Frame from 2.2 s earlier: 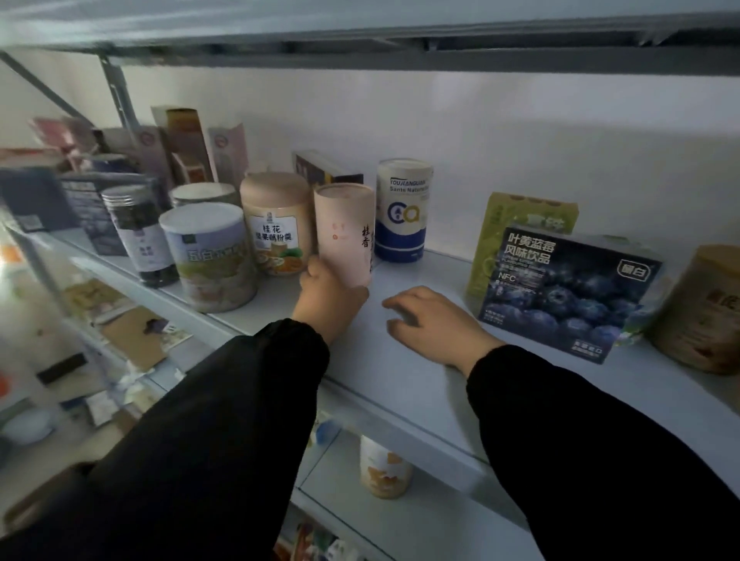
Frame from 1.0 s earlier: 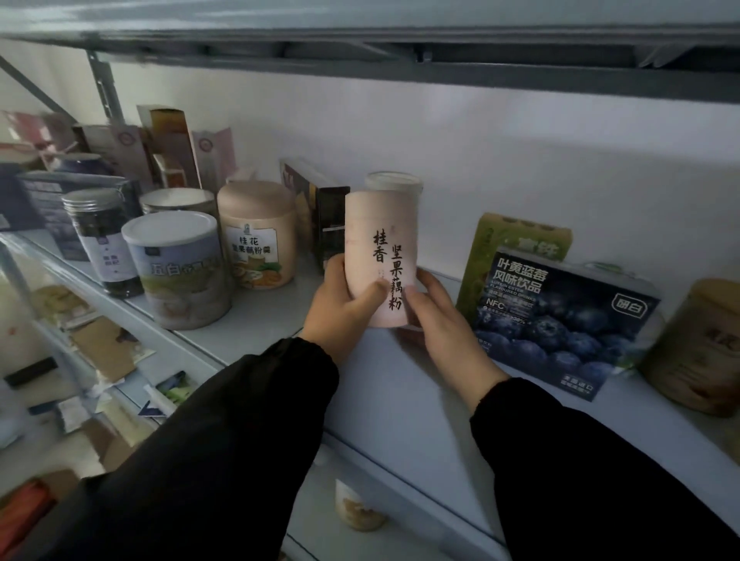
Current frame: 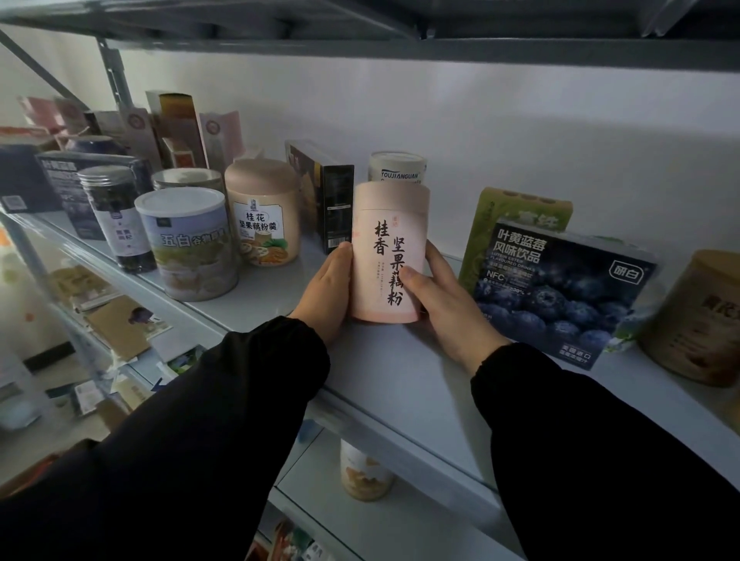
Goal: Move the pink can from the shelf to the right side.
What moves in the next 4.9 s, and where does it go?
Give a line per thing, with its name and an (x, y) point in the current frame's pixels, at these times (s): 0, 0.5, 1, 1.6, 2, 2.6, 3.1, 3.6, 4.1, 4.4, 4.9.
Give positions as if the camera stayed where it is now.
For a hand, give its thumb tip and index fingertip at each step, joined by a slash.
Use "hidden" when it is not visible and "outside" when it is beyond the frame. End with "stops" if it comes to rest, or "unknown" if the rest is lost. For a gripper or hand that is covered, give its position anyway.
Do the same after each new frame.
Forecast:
left hand: (351, 240)/(374, 249) (352, 247)/(365, 254) (375, 261)/(361, 262) (368, 258)/(363, 258) (364, 262)/(363, 259) (368, 258)/(368, 257) (356, 251)/(380, 256) (350, 250)/(369, 251) (352, 254)/(368, 257) (360, 255)/(364, 253) (359, 248)/(378, 255)
right hand: (396, 270)/(405, 235) (410, 263)/(428, 223) (401, 264)/(420, 234) (407, 265)/(416, 234) (422, 261)/(425, 228) (396, 271)/(417, 230) (412, 274)/(408, 243) (402, 267)/(413, 232) (404, 279)/(402, 241) (416, 269)/(413, 230) (392, 284)/(406, 239)

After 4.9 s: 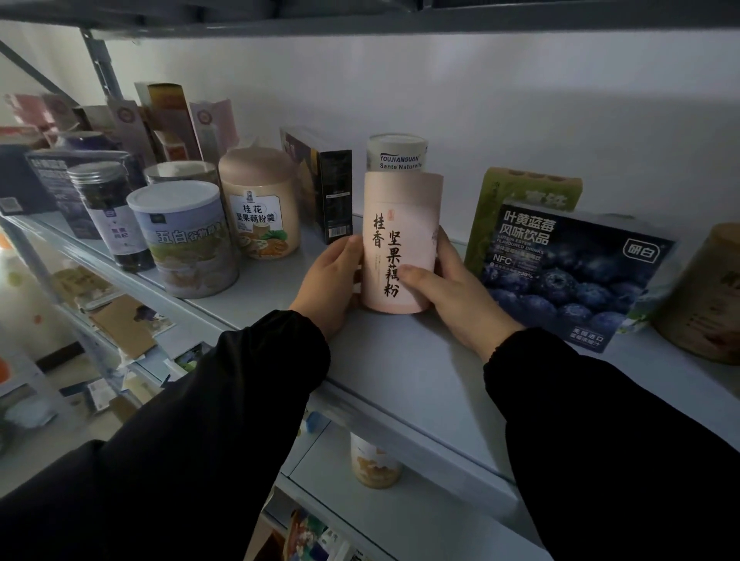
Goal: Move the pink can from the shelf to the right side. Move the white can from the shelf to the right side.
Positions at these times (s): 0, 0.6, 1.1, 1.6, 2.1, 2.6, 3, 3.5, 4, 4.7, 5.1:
pink cylindrical can: (400, 242) (425, 287) (549, 356) (703, 344) (733, 334) (615, 313) stops
white and blue Ca can: (397, 154) (397, 154) (397, 154) (397, 154) (397, 154) (397, 154) (397, 154) (397, 154) (379, 183) (369, 187) (368, 185)
left hand: (361, 236)/(380, 243) (383, 268)/(399, 282) (453, 369)/(463, 353) (549, 426)/(568, 378) (623, 454)/(620, 387) (460, 388)/(448, 332) (346, 318)/(344, 282) (339, 303)/(342, 268) (337, 301)/(341, 266) (338, 300)/(341, 267) (333, 293)/(340, 267)
right hand: (395, 272)/(408, 225) (396, 326)/(440, 261) (507, 384)/(580, 330) (632, 392)/(710, 400) (647, 413)/(675, 380) (515, 431)/(510, 374) (367, 342)/(384, 305) (347, 264)/(399, 230) (364, 218)/(423, 192) (376, 235)/(426, 213) (357, 223)/(409, 186)

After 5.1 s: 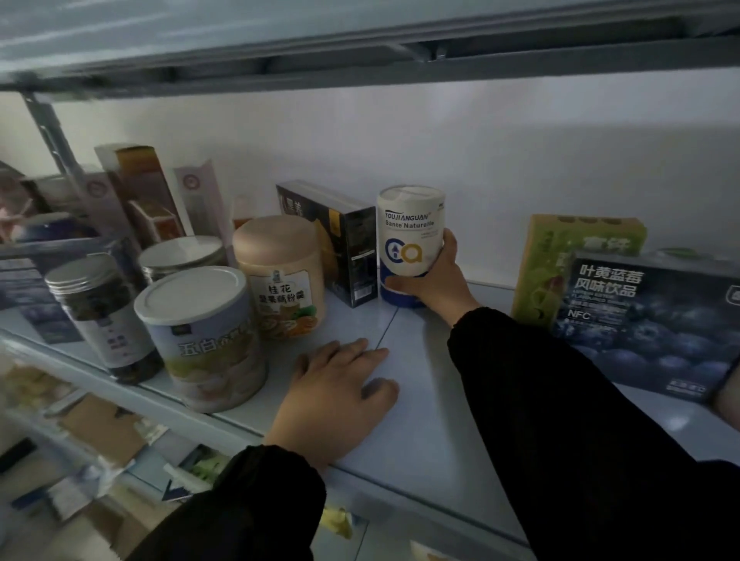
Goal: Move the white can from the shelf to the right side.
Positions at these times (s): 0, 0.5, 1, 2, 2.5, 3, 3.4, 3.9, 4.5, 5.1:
white and blue Ca can: (409, 246) (415, 267) (435, 275) (400, 277) (404, 280) (415, 280) (413, 290) (422, 288) (417, 287) (404, 286)
left hand: (389, 374)/(385, 338) (387, 370)/(384, 342) (351, 288)/(368, 300) (388, 284)/(393, 279) (392, 288)/(387, 280) (381, 285)/(401, 288) (383, 292)/(401, 289) (375, 282)/(394, 289) (367, 289)/(402, 288) (380, 282)/(381, 281)
right hand: (388, 283)/(433, 234) (390, 304)/(439, 244) (398, 318)/(445, 270) (405, 296)/(430, 250) (404, 294)/(420, 267) (422, 283)/(423, 265) (454, 271)/(408, 287) (463, 264)/(419, 283) (464, 266)/(405, 279) (450, 269)/(409, 279)

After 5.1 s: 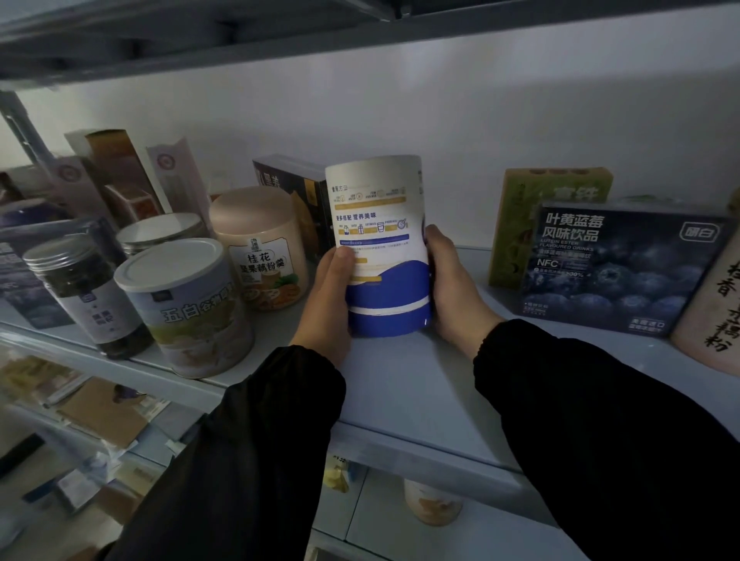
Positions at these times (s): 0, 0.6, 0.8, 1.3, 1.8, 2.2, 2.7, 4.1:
white and blue Ca can: (380, 246) (379, 246) (383, 246) (408, 246) (424, 236) (446, 224) (444, 220) (449, 222)
white-lidded lavender oatmeal can: (187, 308) (187, 308) (187, 308) (187, 308) (187, 308) (187, 308) (187, 308) (207, 317)
left hand: (355, 243)/(360, 245) (366, 246)/(364, 245) (365, 251)/(364, 249) (381, 272)/(382, 245) (402, 306)/(394, 279) (403, 349)/(383, 305) (367, 350)/(352, 306) (248, 334)/(168, 300)
right hand: (424, 227)/(385, 241) (395, 237)/(400, 232) (398, 239)/(405, 233) (387, 258)/(444, 189) (424, 243)/(441, 175) (450, 280)/(437, 220) (424, 296)/(430, 274) (299, 340)/(302, 332)

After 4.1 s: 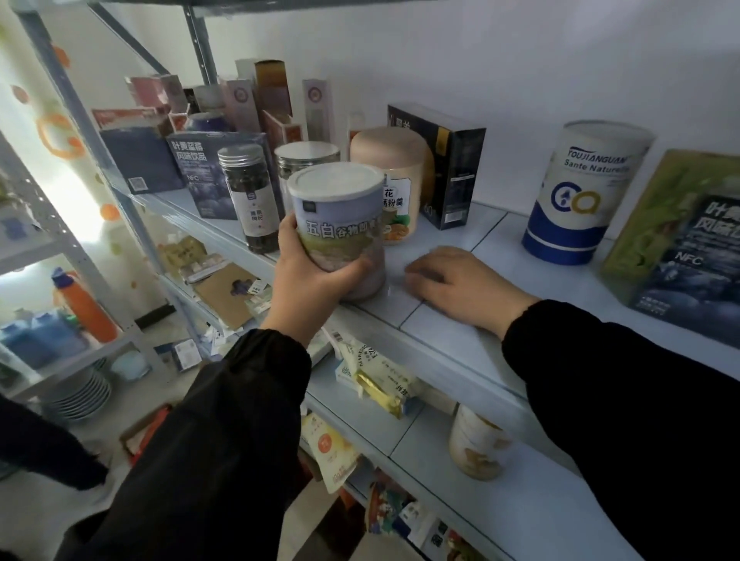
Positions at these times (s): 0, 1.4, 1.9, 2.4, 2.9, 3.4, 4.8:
white-lidded lavender oatmeal can: (340, 231) (473, 226) (472, 231) (469, 230) (462, 235) (465, 236) (459, 230)
left hand: (370, 253)/(312, 211) (447, 222)/(463, 222) (449, 212)/(458, 218) (431, 215)/(461, 216) (428, 204)/(459, 213) (452, 210)/(461, 216) (424, 210)/(443, 211)
right hand: (404, 273)/(405, 269) (514, 201)/(469, 209) (491, 214)/(478, 200) (489, 206)/(489, 189) (483, 213)/(471, 200) (481, 216)/(482, 193) (501, 207)/(500, 179)

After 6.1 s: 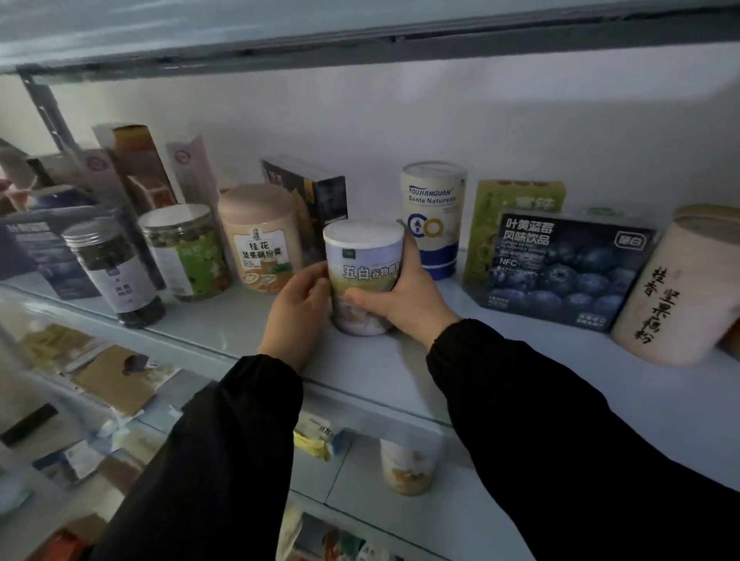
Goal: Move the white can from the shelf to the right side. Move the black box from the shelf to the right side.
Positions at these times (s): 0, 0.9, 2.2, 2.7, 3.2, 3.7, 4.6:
white-lidded lavender oatmeal can: (364, 278) (619, 372) outside hidden hidden hidden hidden
black box with gold accents: (310, 202) (310, 202) (310, 202) (310, 202) (298, 199) (311, 211) (308, 283)
left hand: (327, 284)/(342, 270) (532, 414)/(525, 366) (445, 387)/(423, 339) (308, 336)/(301, 300) (299, 330)/(301, 296) (300, 332)/(297, 298) (285, 283)/(318, 283)
right hand: (345, 296)/(390, 226) (594, 380)/(645, 316) (502, 420)/(484, 366) (330, 322)/(338, 295) (306, 250)/(342, 239) (320, 263)/(346, 237) (337, 269)/(313, 275)

